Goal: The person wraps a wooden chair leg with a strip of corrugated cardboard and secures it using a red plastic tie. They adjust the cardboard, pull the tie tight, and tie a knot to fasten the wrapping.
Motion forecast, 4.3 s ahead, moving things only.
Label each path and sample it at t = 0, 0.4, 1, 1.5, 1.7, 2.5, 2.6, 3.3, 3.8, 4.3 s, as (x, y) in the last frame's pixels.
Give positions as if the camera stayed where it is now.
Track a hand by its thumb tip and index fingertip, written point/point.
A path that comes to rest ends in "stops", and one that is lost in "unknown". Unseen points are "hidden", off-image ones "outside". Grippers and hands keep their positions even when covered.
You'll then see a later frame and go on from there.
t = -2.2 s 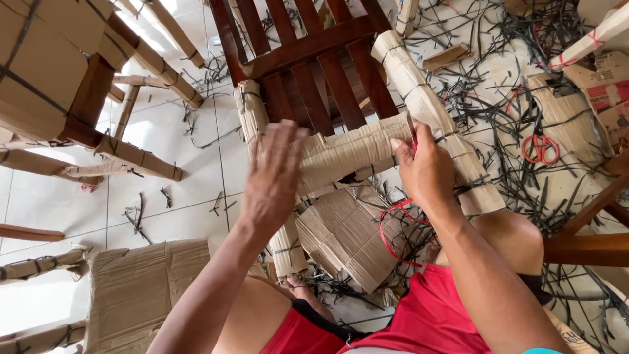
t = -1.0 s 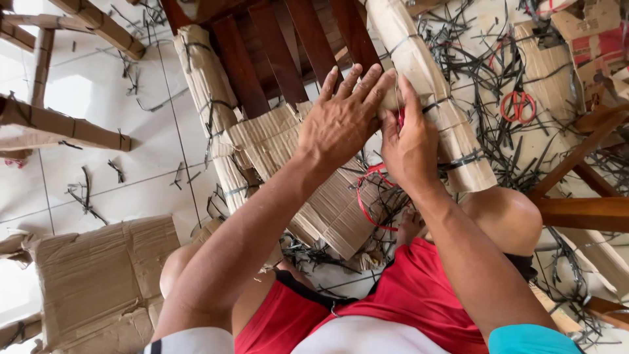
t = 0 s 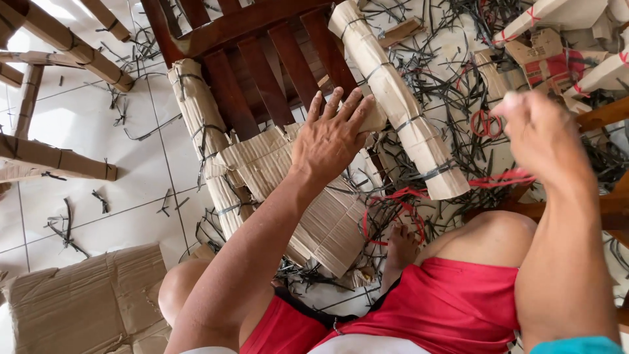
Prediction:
pink utility knife with red cord: (394, 87) (386, 15) (318, 70) (325, 69) stops
corrugated cardboard strip: (300, 146) (295, 145) (294, 145) (303, 139) (302, 139) (303, 137) (303, 140) (365, 130) stops
black plastic tie string: hidden hidden hidden hidden (378, 213) (355, 192) (354, 186) (352, 170) (351, 179) (357, 177)
left hand: (371, 136)/(371, 98) (371, 137)/(370, 100) (366, 135)/(368, 103) (371, 138)/(363, 108) (373, 137)/(365, 106) (373, 139)/(368, 101) (375, 139)/(365, 109) (363, 108)/(360, 86) stops
right hand: (510, 96)/(502, 115) (356, 24)/(363, 31) (331, 76)/(330, 57) (413, 190)/(413, 189) (387, 213)/(382, 216) (362, 193)/(352, 196) (359, 189)/(352, 191) (366, 173)/(358, 164) (353, 183)/(348, 186) (355, 177)/(351, 177)

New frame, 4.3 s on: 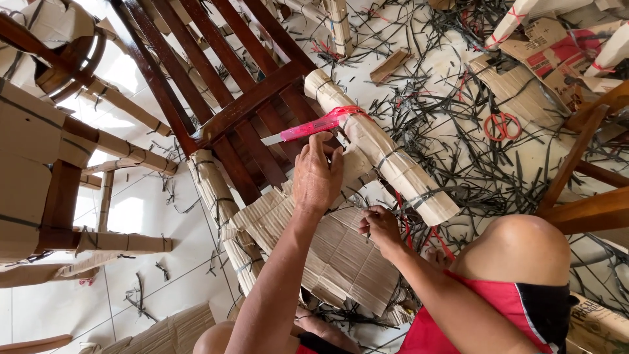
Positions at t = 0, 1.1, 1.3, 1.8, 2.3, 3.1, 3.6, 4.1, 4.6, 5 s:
corrugated cardboard strip: (347, 171) (345, 172) (343, 171) (343, 173) (345, 173) (343, 173) (347, 168) (342, 184) (331, 185) (331, 185)
black plastic tie string: (366, 211) (357, 194) (355, 200) (356, 196) (355, 185) (356, 197) (355, 185) (354, 164) (346, 151) (341, 152)
left hand: (341, 153)/(330, 139) (337, 151)/(328, 139) (337, 151)/(328, 138) (348, 147)/(340, 136) (348, 146)/(344, 135) (350, 145)/(350, 141) (346, 146)/(343, 143) (345, 151)/(346, 146) (351, 153)/(357, 149) (352, 156)/(353, 157)
right hand: (363, 212)/(361, 212) (358, 201)/(349, 188) (358, 206)/(349, 196) (356, 195)/(349, 187) (357, 195)/(349, 187) (359, 190)/(353, 192) (364, 199)/(353, 192) (363, 166)/(352, 169) (355, 154)/(351, 158) (357, 148)/(352, 153)

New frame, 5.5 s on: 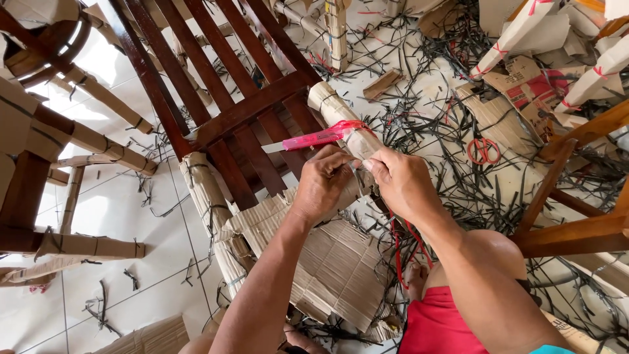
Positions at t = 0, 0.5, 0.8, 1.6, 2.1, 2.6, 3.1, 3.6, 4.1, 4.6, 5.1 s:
black plastic tie string: (357, 167) (348, 182) (355, 173) (352, 165) (354, 172) (351, 174) (353, 176) (362, 174) stops
left hand: (354, 164)/(357, 167) (358, 171)/(361, 165) (353, 170)/(355, 163) (345, 162)/(343, 157) (335, 160)/(337, 141) (333, 150)/(327, 140) (352, 168)/(364, 167) (354, 167)/(359, 171) (349, 162)/(356, 169) (350, 165)/(358, 172) (350, 157)/(360, 172)
right hand: (372, 163)/(374, 171) (359, 185)/(358, 182) (358, 179)/(364, 173) (364, 165)/(363, 163) (377, 199)/(367, 198) (368, 190)/(363, 194) (366, 180)/(368, 189) (387, 163)/(383, 165) (374, 195)/(363, 194) (378, 184)/(373, 173) (372, 175)/(360, 189)

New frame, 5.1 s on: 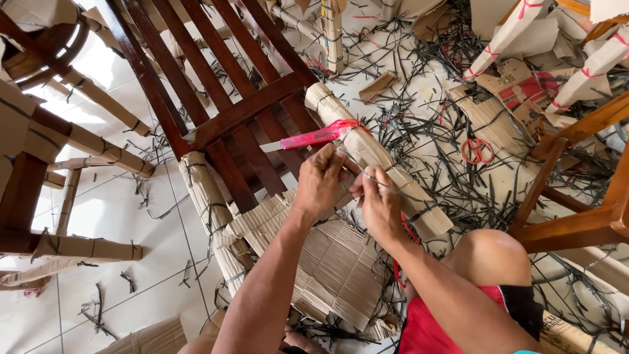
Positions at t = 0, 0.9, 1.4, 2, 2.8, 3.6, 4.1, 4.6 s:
black plastic tie string: (360, 173) (361, 170) (358, 173) (353, 175) (353, 174) (358, 173) (369, 176) (341, 174)
left hand: (346, 155)/(355, 170) (360, 165)/(363, 167) (360, 177)/(362, 176) (345, 179)/(343, 145) (351, 179)/(350, 173) (339, 175)/(338, 174) (361, 188)/(367, 183) (352, 179)/(347, 176)
right hand: (368, 173)/(356, 187) (358, 184)/(351, 178) (360, 172)/(365, 155) (358, 181)/(353, 172) (363, 172)/(360, 172) (386, 169)/(383, 175) (379, 181)/(384, 189) (317, 142)/(307, 121)

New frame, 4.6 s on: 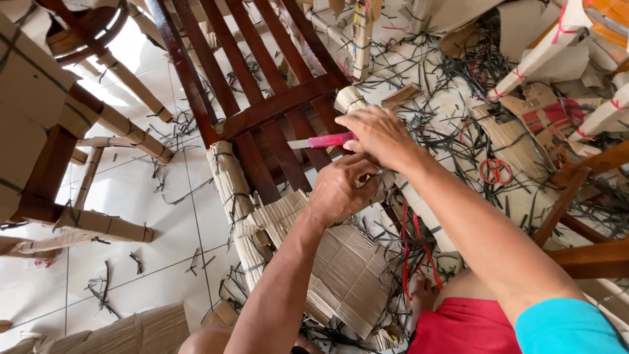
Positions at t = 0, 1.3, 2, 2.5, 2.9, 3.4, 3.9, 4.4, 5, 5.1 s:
pink utility knife with red cord: (329, 141) (405, 217) (395, 211) (381, 199) (399, 187) (410, 232) (378, 256) (357, 226) (345, 220) (344, 220)
corrugated cardboard strip: (305, 208) (305, 208) (305, 208) (305, 208) (305, 208) (331, 209) (330, 211) (334, 210) stops
black plastic tie string: (376, 177) (370, 156) (370, 161) (382, 191) stops
black plastic tie string: hidden hidden hidden (349, 152) (373, 182) (391, 222) (359, 242) (337, 229) (326, 230) (326, 231)
left hand: (381, 184)/(376, 180) (358, 165)/(357, 168) (356, 164)/(357, 167) (352, 157)/(356, 159) (369, 186)/(373, 183) (337, 223)/(320, 202) (329, 214)/(320, 203) (330, 215)/(320, 191) (321, 188)/(318, 186) (323, 187)/(319, 187)
right hand: (348, 144)/(340, 123) (402, 229)/(395, 229) (386, 220)/(384, 222) (371, 214)/(372, 215) (389, 184)/(390, 153) (388, 234)/(384, 252) (359, 255)/(354, 266) (337, 228)/(337, 233) (326, 220)/(332, 220) (326, 221)/(332, 220)

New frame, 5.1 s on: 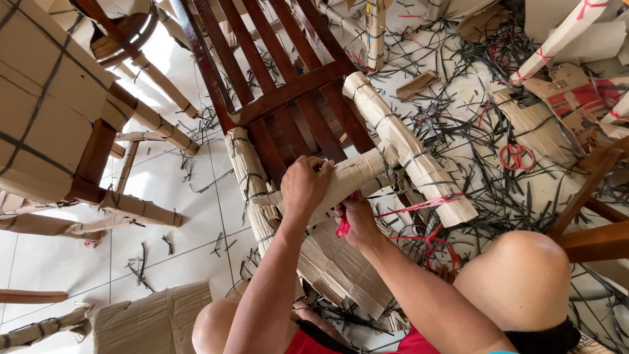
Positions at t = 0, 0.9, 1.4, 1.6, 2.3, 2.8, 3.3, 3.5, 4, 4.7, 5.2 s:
pink utility knife with red cord: (353, 199) (366, 194) (347, 154) (344, 153) (445, 150) (402, 302) (428, 175) (373, 164) (352, 164) stops
corrugated cardboard strip: (336, 180) (334, 184) (326, 196) stops
black plastic tie string: (334, 206) (332, 191) (334, 176) (336, 176) (353, 169) (341, 186) (350, 188) (338, 177) (334, 182) (332, 175) (331, 177)
left hand: (329, 163)/(327, 165) (331, 174)/(332, 176) (335, 179)/(338, 177) (331, 180)/(338, 175) (335, 172)/(340, 174) (332, 171)/(339, 172) (333, 174)/(338, 175) (335, 172)/(338, 176) (333, 167)/(336, 176) (333, 164)/(333, 175) (326, 164)/(335, 175)
right hand: (335, 199)/(341, 198) (343, 199)/(342, 206) (342, 163)/(342, 168) (338, 162)/(339, 167) (434, 167)/(422, 162) (392, 308)/(377, 299) (401, 190)/(395, 183) (358, 180)/(356, 169) (337, 173)/(339, 171) (342, 171)/(345, 175) (338, 176)/(336, 172)

